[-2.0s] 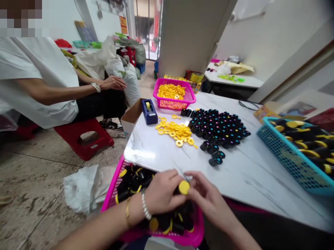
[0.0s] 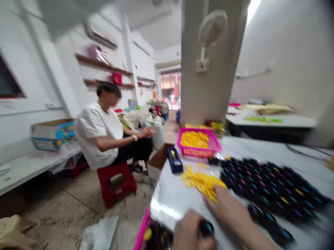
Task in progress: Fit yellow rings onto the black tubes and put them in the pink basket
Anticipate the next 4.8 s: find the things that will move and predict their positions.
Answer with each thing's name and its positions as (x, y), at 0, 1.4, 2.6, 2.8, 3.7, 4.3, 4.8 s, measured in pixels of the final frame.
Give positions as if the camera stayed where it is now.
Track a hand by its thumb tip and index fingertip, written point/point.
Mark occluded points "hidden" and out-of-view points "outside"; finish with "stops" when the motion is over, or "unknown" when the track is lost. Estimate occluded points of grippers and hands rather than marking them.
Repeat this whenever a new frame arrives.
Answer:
black tube: (206, 229) (218, 228) (218, 224) (218, 228) (218, 228) outside hidden
yellow ring: hidden (223, 236) (223, 226) (221, 228) (223, 232) outside hidden
yellow ring: (230, 204) (230, 204) (230, 204) (230, 204) (230, 204) (230, 204) (233, 210)
left hand: (215, 241)/(211, 227) (226, 239)/(222, 233) (224, 227)/(229, 244) (226, 236)/(223, 222) (225, 225)/(228, 241) outside (241, 202)/(241, 207)
right hand: (211, 196)/(212, 193) (223, 223)/(230, 232) (219, 217)/(227, 229) (220, 219)/(226, 229) (220, 224)/(224, 228) (233, 216)/(234, 213) (235, 220)/(236, 215)

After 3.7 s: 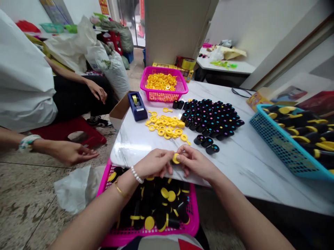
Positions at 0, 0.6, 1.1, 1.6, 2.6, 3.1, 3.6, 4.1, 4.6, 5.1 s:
black tube: (174, 160) (167, 180) hidden hidden hidden hidden hidden hidden hidden hidden
yellow ring: (176, 158) (171, 184) hidden hidden hidden hidden hidden hidden hidden hidden
black tube: (199, 140) (199, 140) (199, 140) (201, 138) (197, 146) (197, 157) (199, 157) (201, 157) (200, 161) (201, 161)
yellow ring: (184, 138) (184, 138) (186, 140) (194, 148) (213, 168) (202, 157) (204, 158) (203, 155) (207, 160) (203, 159)
left hand: (179, 154)/(179, 162) (174, 178)/(177, 181) (196, 134)/(194, 138) (203, 139)/(201, 131) (195, 150)/(199, 146) (196, 162)/(200, 160) (196, 162)/(202, 159) (209, 162)/(203, 166) (213, 154)/(203, 164) (203, 171)/(204, 167)
right hand: (175, 154)/(178, 155) (186, 145)/(187, 143) (186, 146)/(187, 143) (189, 147)/(187, 140) (216, 163)/(216, 159) (205, 153)/(207, 155) (205, 153)/(210, 156) (206, 153)/(209, 156) (204, 154)/(206, 155) (212, 160)/(208, 158)

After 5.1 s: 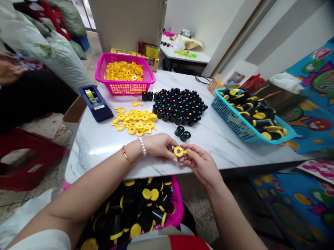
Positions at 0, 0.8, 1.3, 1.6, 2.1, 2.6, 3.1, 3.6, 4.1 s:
black tube: (176, 153) (178, 165) (173, 176) (155, 188) hidden hidden hidden hidden hidden
yellow ring: (178, 151) (182, 167) (177, 176) (156, 193) hidden hidden hidden hidden hidden
black tube: (180, 131) (180, 131) (180, 131) (180, 131) (180, 131) (180, 131) (179, 132) (161, 160) (159, 161)
yellow ring: hidden hidden hidden (153, 119) (173, 138) (179, 150) (198, 154) (181, 164) (174, 160)
left hand: (179, 165)/(180, 159) (181, 174)/(180, 167) (168, 170)/(173, 154) (153, 132)/(152, 126) (176, 131)/(172, 128) (186, 145)/(184, 142) (180, 136)/(182, 127) (166, 168)/(165, 157) (163, 167)/(164, 156)
right hand: (185, 151)/(181, 149) (182, 162)/(185, 162) (170, 183)/(173, 177) (161, 197)/(150, 180) (178, 172)/(177, 166) (177, 156)/(184, 144) (203, 153)/(201, 155) (183, 163)/(179, 163) (177, 154)/(177, 154)

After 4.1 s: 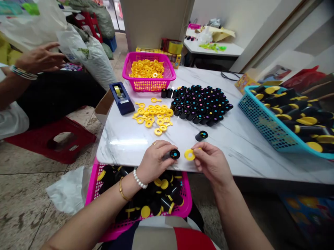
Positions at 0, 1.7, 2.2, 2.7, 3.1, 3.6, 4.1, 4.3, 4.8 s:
black tube: (174, 154) hidden outside outside (250, 222) (176, 147) (176, 150) (176, 150) (172, 151)
yellow ring: (189, 155) hidden outside outside outside (194, 155) (194, 164) (196, 164) (177, 150)
left hand: (177, 160)/(179, 150) (210, 220)/(211, 213) (211, 222)/(212, 217) (210, 224)/(213, 219) (236, 233)/(245, 207) (179, 155)/(178, 142) (181, 156)/(179, 146) (181, 156)/(179, 148) (179, 157)/(177, 151)

